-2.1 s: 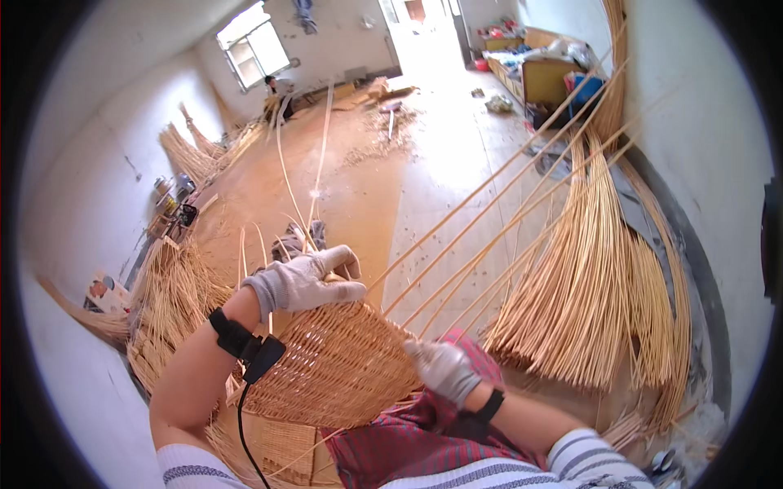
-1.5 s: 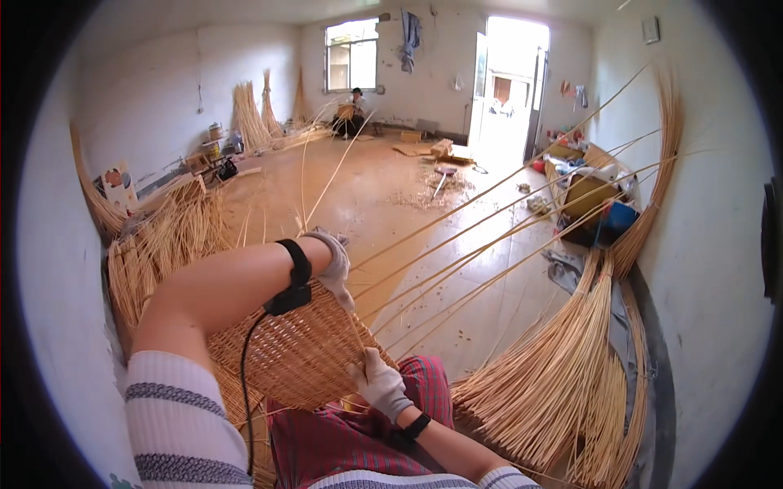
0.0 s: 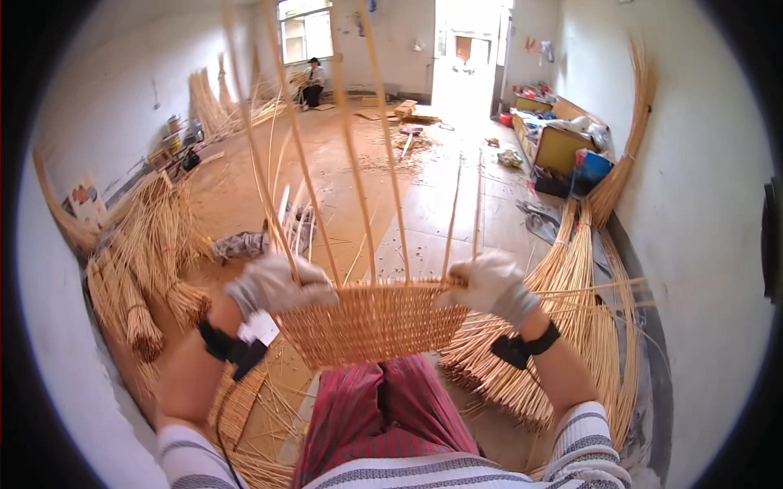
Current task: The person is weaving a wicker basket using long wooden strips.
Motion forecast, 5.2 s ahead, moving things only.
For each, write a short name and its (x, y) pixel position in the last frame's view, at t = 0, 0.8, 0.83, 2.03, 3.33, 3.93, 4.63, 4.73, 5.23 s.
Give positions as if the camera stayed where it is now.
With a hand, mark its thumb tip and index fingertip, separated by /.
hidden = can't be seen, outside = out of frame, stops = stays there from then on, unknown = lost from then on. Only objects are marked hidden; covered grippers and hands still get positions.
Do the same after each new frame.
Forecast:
woven wicker basket: (371, 323) (362, 321) (361, 318) (368, 327) (365, 328) (372, 330) (353, 343) (352, 337) (376, 339)
left hand: (328, 297)/(323, 294) (335, 296)/(333, 293) (333, 296)/(331, 293) (348, 299)/(341, 271) (369, 300)/(346, 296) (371, 306)/(370, 255) (355, 302)/(355, 272) (362, 307)/(363, 280) (357, 325)/(347, 305)
right hand: (436, 297)/(460, 287) (417, 267)/(428, 259) (416, 274)/(428, 264) (348, 218)/(350, 209) (453, 283)/(453, 273) (370, 232)/(376, 221) (285, 236)/(292, 187) (279, 195)/(277, 167) (454, 275)/(444, 271)

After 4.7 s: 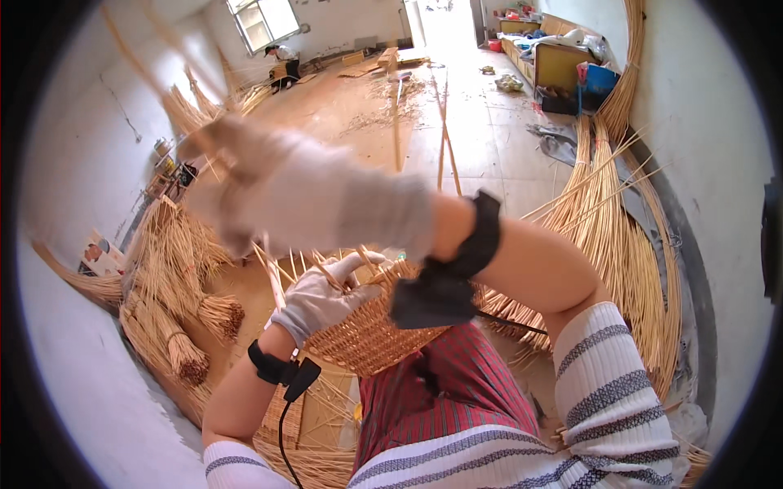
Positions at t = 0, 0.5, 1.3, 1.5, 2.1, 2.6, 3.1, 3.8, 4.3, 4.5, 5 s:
woven wicker basket: (373, 328) (399, 325) (398, 330) (396, 336) (394, 349) (409, 331) (415, 323) (410, 321) (414, 325) (399, 336) (402, 331)
left hand: (376, 292)/(371, 259) (375, 313)/(358, 294) (392, 297)/(373, 264) (391, 300)/(366, 260) (391, 304)/(381, 284) (407, 298)/(388, 290) (415, 284)/(405, 276) (403, 292)/(398, 271) (415, 304)/(404, 279) (396, 305)/(379, 293) (404, 285)/(397, 284)
right hand: (219, 210)/(217, 173) (474, 230)/(461, 228) (376, 230)/(365, 221) (369, 231)/(369, 203) (296, 271)/(272, 227) (472, 237)/(468, 221) (459, 272)/(445, 268) (349, 210)/(350, 179) (487, 211)/(463, 216) (450, 227)/(432, 232) (431, 246)/(431, 241)

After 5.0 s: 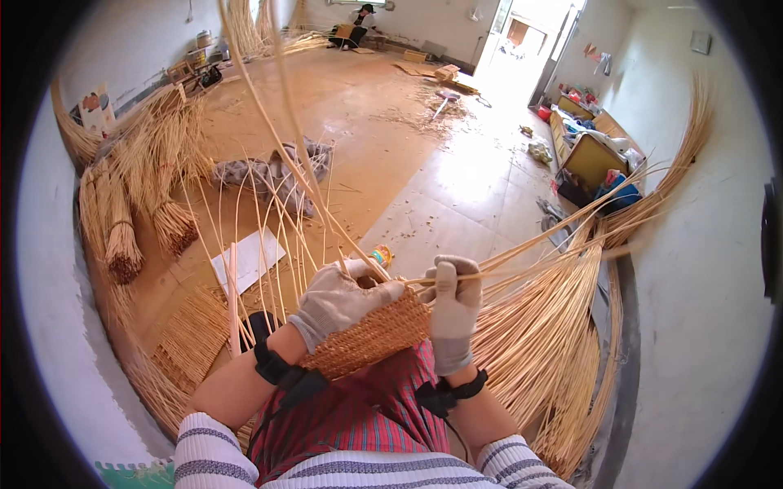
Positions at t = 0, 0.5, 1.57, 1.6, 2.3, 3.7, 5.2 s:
woven wicker basket: (373, 335) (371, 334) (394, 336) (393, 344) (381, 333) (394, 339) (391, 342)
thick wooden stick: hidden hidden hidden hidden (481, 482) (487, 189) (410, 202)
left hand: (398, 292)/(387, 287) (390, 296)/(386, 278) (408, 281)/(403, 270) (404, 279)/(398, 269) (407, 233)/(395, 212) (398, 291)/(395, 275) (422, 308)/(426, 273)
right hand: (441, 267)/(441, 262) (380, 214)/(395, 247) (504, 261)/(461, 269) (501, 269)/(458, 279) (454, 471)/(457, 477) (461, 245)/(457, 240) (411, 226)/(395, 232)

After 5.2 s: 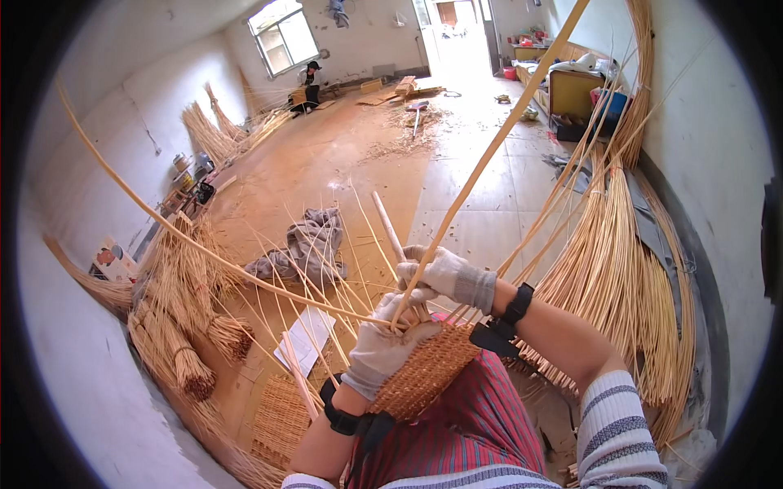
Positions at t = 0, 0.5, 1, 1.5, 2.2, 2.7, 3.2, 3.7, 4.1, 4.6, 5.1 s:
thick wooden stick: (393, 240) (396, 238) (393, 246) (389, 254) (382, 247) (383, 246) (396, 253) (384, 262) hidden hidden hidden
left hand: (438, 329)/(430, 297) (441, 327)/(434, 298) (433, 325)/(421, 300) (425, 319)/(417, 293) (417, 316)/(411, 289) (430, 317)/(422, 310) (423, 296)/(416, 306) (417, 327)/(423, 305) (412, 312)/(408, 300) (422, 316)/(412, 301) (411, 313)/(406, 301)
right hand: (401, 261)/(396, 271) (406, 262)/(402, 267) (432, 215)/(406, 192) (497, 227)/(472, 218) (502, 235)/(478, 228) (494, 229)/(471, 229) (551, 240)/(532, 238) (489, 311)/(474, 311) (477, 323)/(467, 322) (486, 356)/(480, 343) (432, 293)/(437, 288)

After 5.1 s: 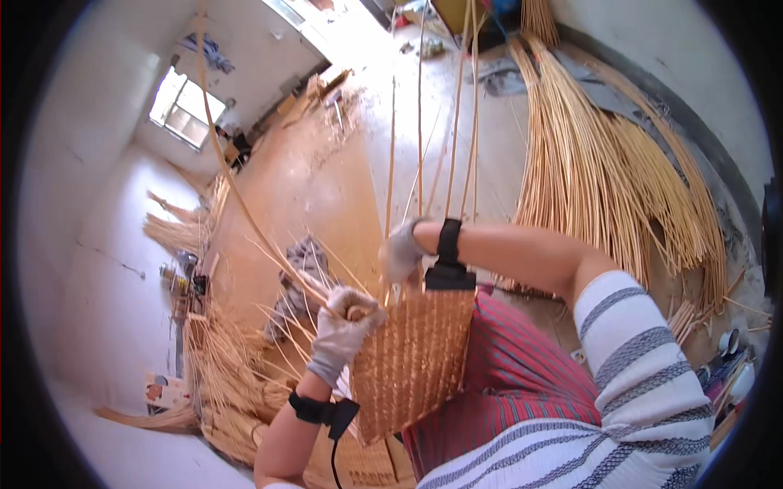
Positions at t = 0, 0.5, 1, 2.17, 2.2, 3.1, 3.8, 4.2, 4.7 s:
woven wicker basket: (410, 357) (410, 357) (407, 359) (406, 366) (404, 368) (366, 381) (354, 364) (357, 360) (358, 367)
thick wooden stick: hidden (317, 283) (302, 287) hidden hidden (215, 335) hidden hidden hidden
left hand: (379, 313)/(367, 306) (377, 309)/(371, 314) (378, 306)/(372, 285) (392, 327)/(368, 285) (391, 328)/(368, 288) (308, 422)/(270, 404) (303, 367)/(281, 361) (315, 358)/(312, 344) (316, 355)/(297, 335)
right hand: (397, 281)/(403, 272) (378, 306)/(357, 293) (376, 309)/(353, 299) (463, 259)/(453, 257) (464, 258)/(454, 258) (434, 194)/(423, 206) (386, 280)/(384, 249) (398, 291)/(391, 284) (252, 299)/(255, 294)

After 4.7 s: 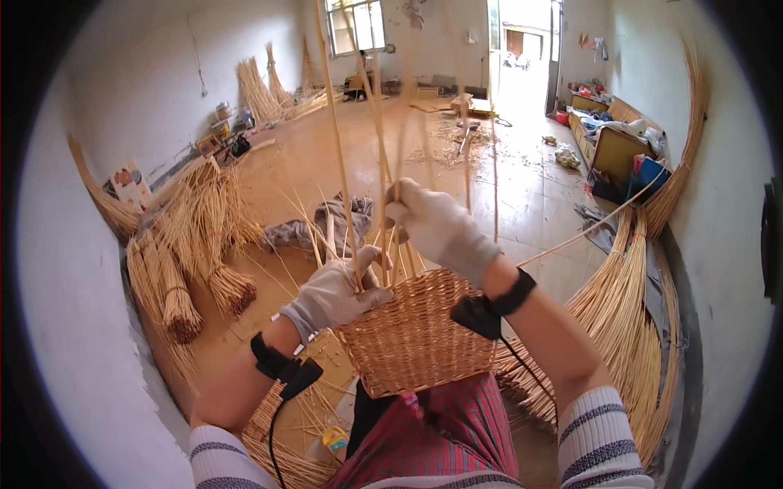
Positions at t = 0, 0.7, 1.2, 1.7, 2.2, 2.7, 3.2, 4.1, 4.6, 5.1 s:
woven wicker basket: (416, 336) (418, 333) (416, 336) (420, 340) (411, 340) (415, 334) (417, 335) (426, 327) (425, 327) (431, 329)
left hand: (390, 299)/(382, 269) (385, 291)/(386, 271) (394, 285)/(380, 273) (386, 313)/(379, 283) (391, 297)/(378, 280) (409, 292)/(402, 281) (411, 286)/(404, 253) (411, 308)/(419, 267) (420, 291)/(423, 271) (440, 278)/(435, 268)
right hand: (397, 209)/(396, 208) (449, 303)/(454, 259) (456, 297)/(462, 257) (357, 150)/(342, 102) (506, 269)/(504, 256) (504, 283)/(506, 271) (404, 188)/(415, 180) (532, 248)/(524, 243) (527, 250)/(521, 239) (513, 253)/(511, 235)

